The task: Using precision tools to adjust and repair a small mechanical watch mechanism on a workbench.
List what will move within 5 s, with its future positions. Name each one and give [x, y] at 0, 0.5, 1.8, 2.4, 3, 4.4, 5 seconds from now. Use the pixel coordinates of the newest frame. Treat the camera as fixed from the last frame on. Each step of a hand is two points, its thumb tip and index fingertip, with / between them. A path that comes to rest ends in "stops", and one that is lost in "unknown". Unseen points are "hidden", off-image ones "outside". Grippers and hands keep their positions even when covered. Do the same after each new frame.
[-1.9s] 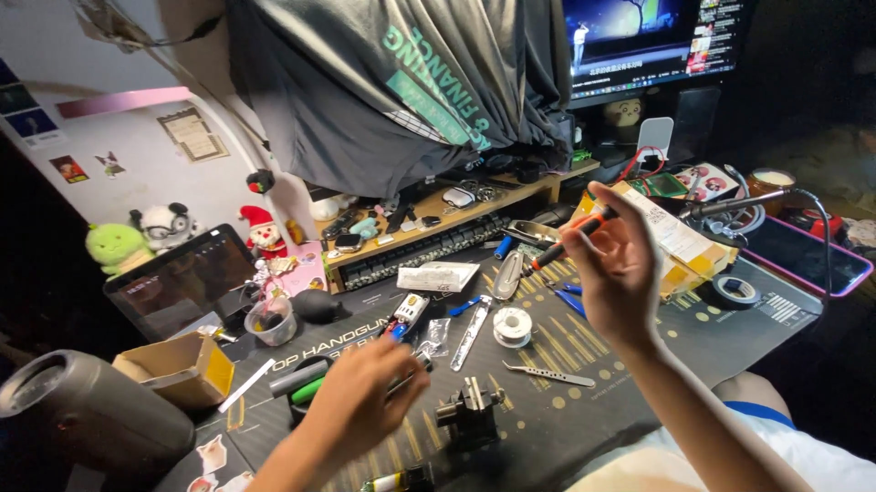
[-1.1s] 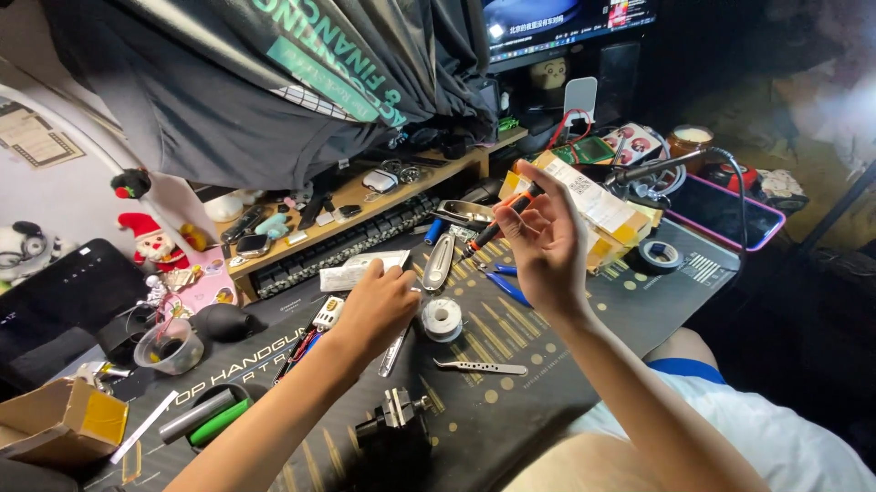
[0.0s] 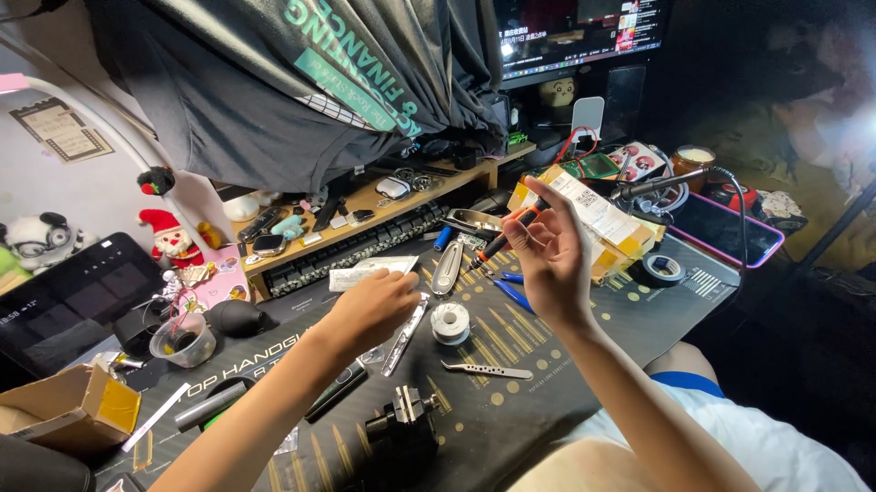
orange and black precision screwdriver: [509, 232] [506, 233] [500, 240] [473, 259] [370, 437] [359, 449] [354, 454]
left hand: [412, 304]/[402, 310] [422, 322]/[417, 309] [408, 313]/[390, 324] [372, 386]/[376, 393] [350, 441]/[354, 460] [348, 443]/[359, 469] [300, 466]/[316, 452]
right hand: [507, 224]/[529, 181] [503, 228]/[524, 185] [496, 231]/[514, 190] [475, 250]/[488, 205] [390, 455]/[407, 401] [364, 472]/[391, 401] [361, 475]/[374, 402]

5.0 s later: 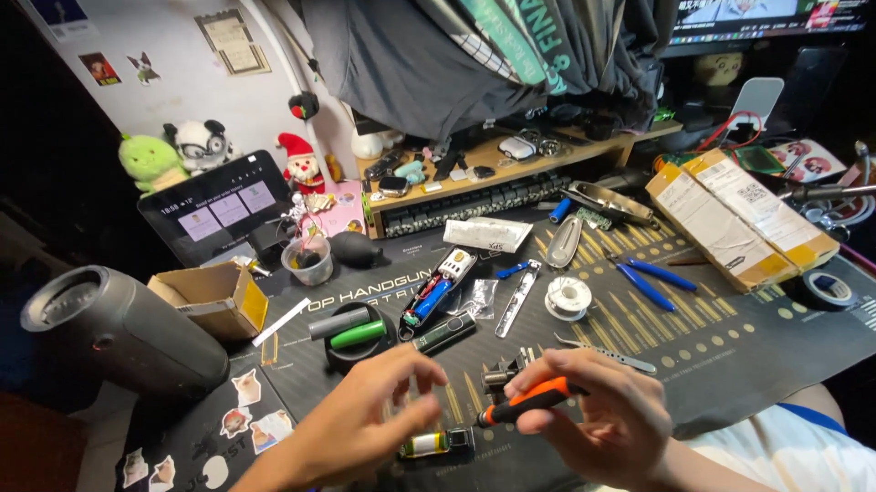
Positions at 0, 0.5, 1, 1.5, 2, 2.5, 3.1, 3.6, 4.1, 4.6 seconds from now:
orange and black precision screwdriver: [523, 402] [467, 422] [449, 432] [448, 432] [447, 432] hidden hidden hidden hidden hidden
small opened device with yellow and silver battery: [435, 443] [432, 439] [430, 438] [431, 439] [430, 437] [429, 438] [431, 438] [413, 438] [421, 441] [424, 442]
left hand: [437, 399]/[445, 390] [435, 468]/[427, 428] [435, 459]/[426, 432] [435, 457]/[427, 431] [435, 458]/[428, 431] [435, 454]/[421, 431] [433, 453]/[428, 429] [439, 446]/[427, 432] [443, 447]/[449, 426] [457, 453]/[459, 436]
right hand: [524, 423]/[552, 355] [467, 443]/[466, 403] [457, 449]/[453, 419] [456, 450]/[450, 418] [457, 448]/[448, 416] [441, 443]/[429, 410] [453, 440]/[433, 405] [438, 447]/[405, 426] [439, 445]/[399, 420] [432, 445]/[406, 424]

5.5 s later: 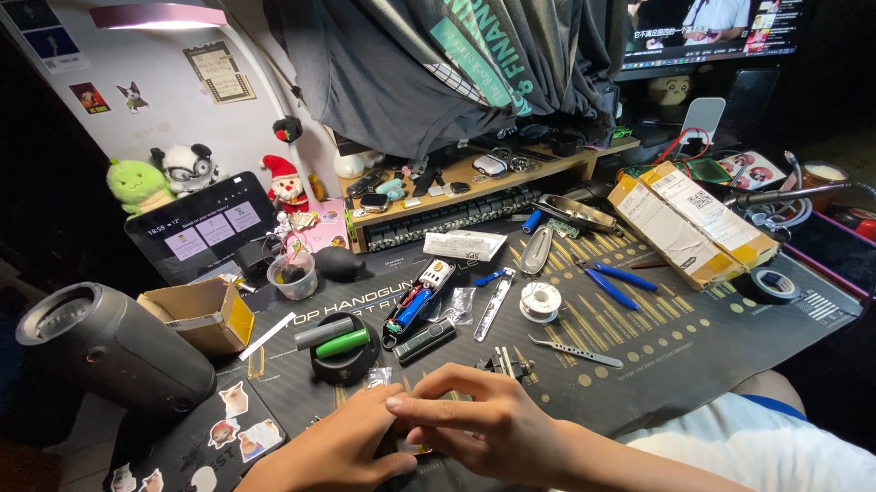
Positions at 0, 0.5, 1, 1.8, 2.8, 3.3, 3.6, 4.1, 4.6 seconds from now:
left hand: [410, 458]/[408, 436] [415, 455]/[398, 438] [416, 455]/[392, 437] [416, 456]/[406, 436] [418, 418]/[430, 406] unknown
right hand: [421, 427]/[394, 407] [423, 446]/[390, 423] [415, 444]/[393, 424] [421, 438]/[400, 418] [446, 457]/[411, 419] [448, 440]/[409, 418] [453, 455]/[412, 424] [443, 464]/[409, 419] [431, 436]/[406, 413]

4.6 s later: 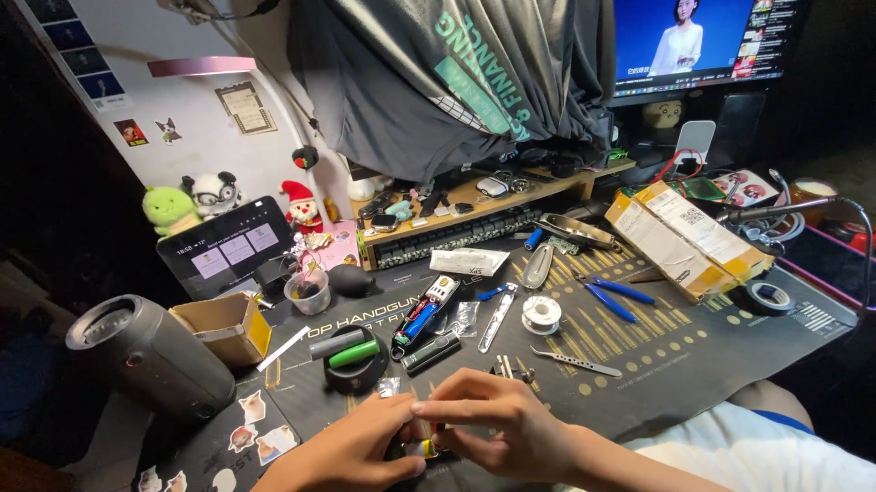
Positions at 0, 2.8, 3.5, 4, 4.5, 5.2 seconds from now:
orange and black precision screwdriver: [433, 426] hidden hidden [456, 420] [454, 415] [452, 403]
small opened device with yellow and silver battery: [419, 448] hidden hidden [437, 440] stops

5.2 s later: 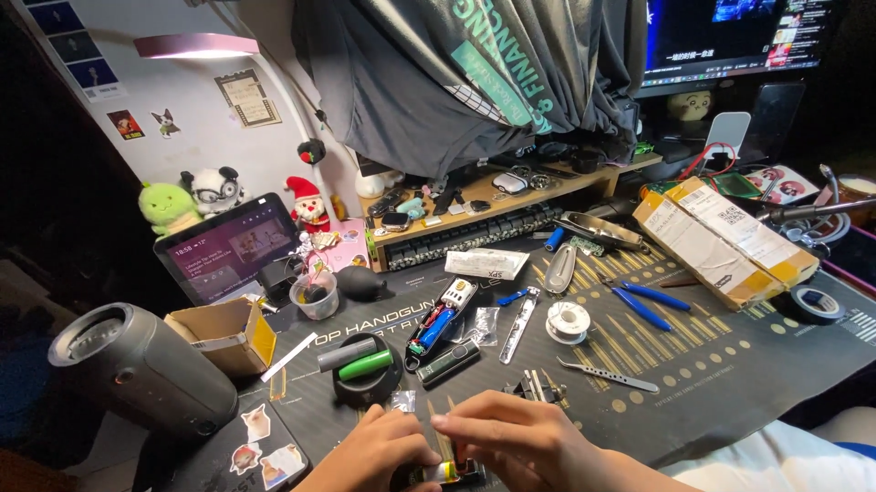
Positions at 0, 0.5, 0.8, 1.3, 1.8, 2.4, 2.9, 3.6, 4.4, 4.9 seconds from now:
right hand: [465, 469]/[437, 424] [474, 437]/[442, 406] [458, 447]/[430, 418] [464, 440]/[431, 412] [455, 468]/[433, 416] [455, 450]/[436, 416] [468, 442]/[437, 410] [471, 445]/[434, 418] [470, 456]/[434, 423] [458, 460]/[433, 430]

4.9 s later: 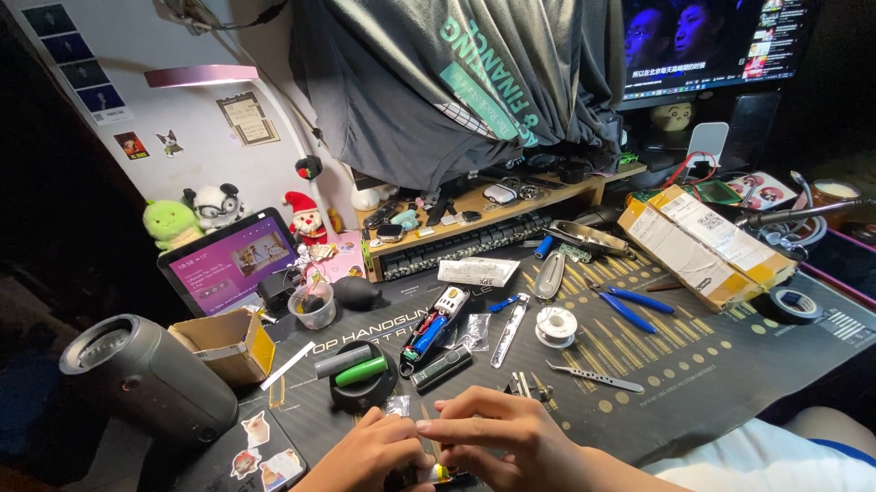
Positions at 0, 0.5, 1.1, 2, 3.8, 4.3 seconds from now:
orange and black precision screwdriver: [446, 454] [446, 455] hidden hidden [449, 425] [456, 426]
left hand: [433, 481]/[419, 475] [460, 476]/[448, 438] [455, 474]/[459, 434] [453, 473]/[454, 447] unknown
right hand: [449, 454]/[425, 426] [457, 454]/[427, 423] [453, 464]/[423, 439] [447, 464]/[424, 432] [440, 436]/[413, 379] [443, 435]/[417, 376]

